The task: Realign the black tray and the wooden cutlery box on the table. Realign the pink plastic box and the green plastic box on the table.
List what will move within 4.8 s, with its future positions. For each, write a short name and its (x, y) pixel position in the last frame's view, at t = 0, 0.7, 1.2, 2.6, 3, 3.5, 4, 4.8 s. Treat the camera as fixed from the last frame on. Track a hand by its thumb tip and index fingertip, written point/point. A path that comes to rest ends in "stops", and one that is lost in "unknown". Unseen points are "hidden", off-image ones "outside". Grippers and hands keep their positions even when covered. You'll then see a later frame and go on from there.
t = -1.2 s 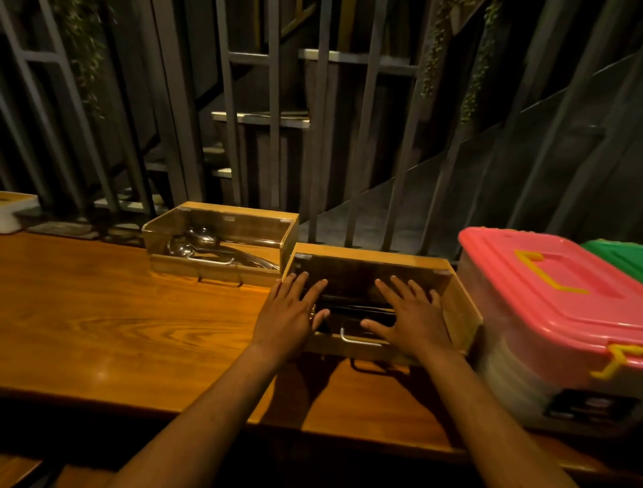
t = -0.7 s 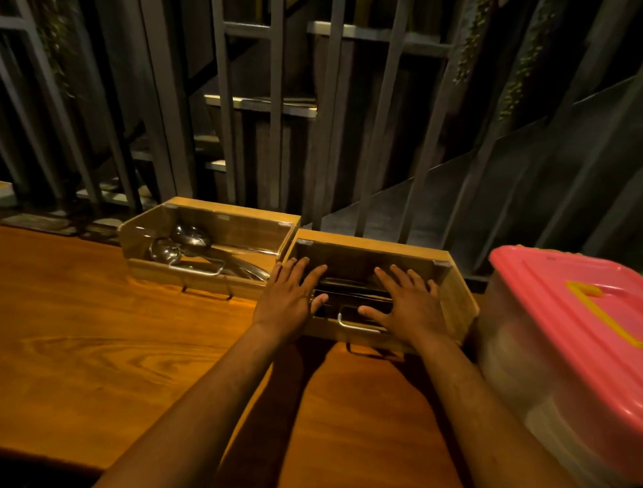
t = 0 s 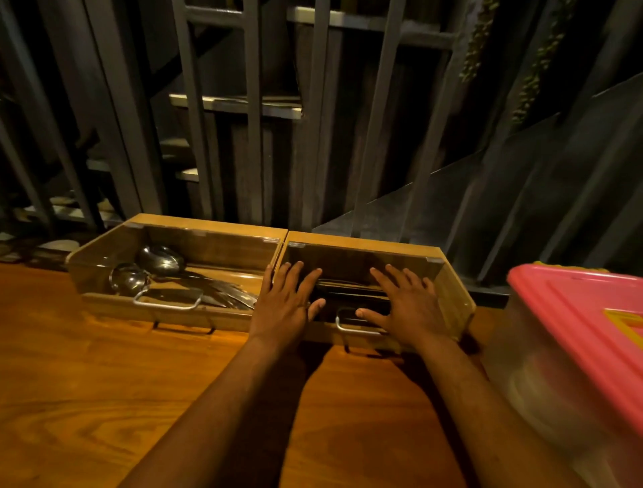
plastic box with pink lid: (585, 362) (585, 362) (536, 350) (512, 305) (540, 314) (574, 327) stops
left hand: (322, 297)/(313, 271) (394, 329)/(388, 300) outside outside/(594, 314) outside/(611, 320) outside outside outside
right hand: (358, 306)/(374, 264) (431, 323)/(430, 294) outside (626, 365)/(615, 291) outside outside outside outside

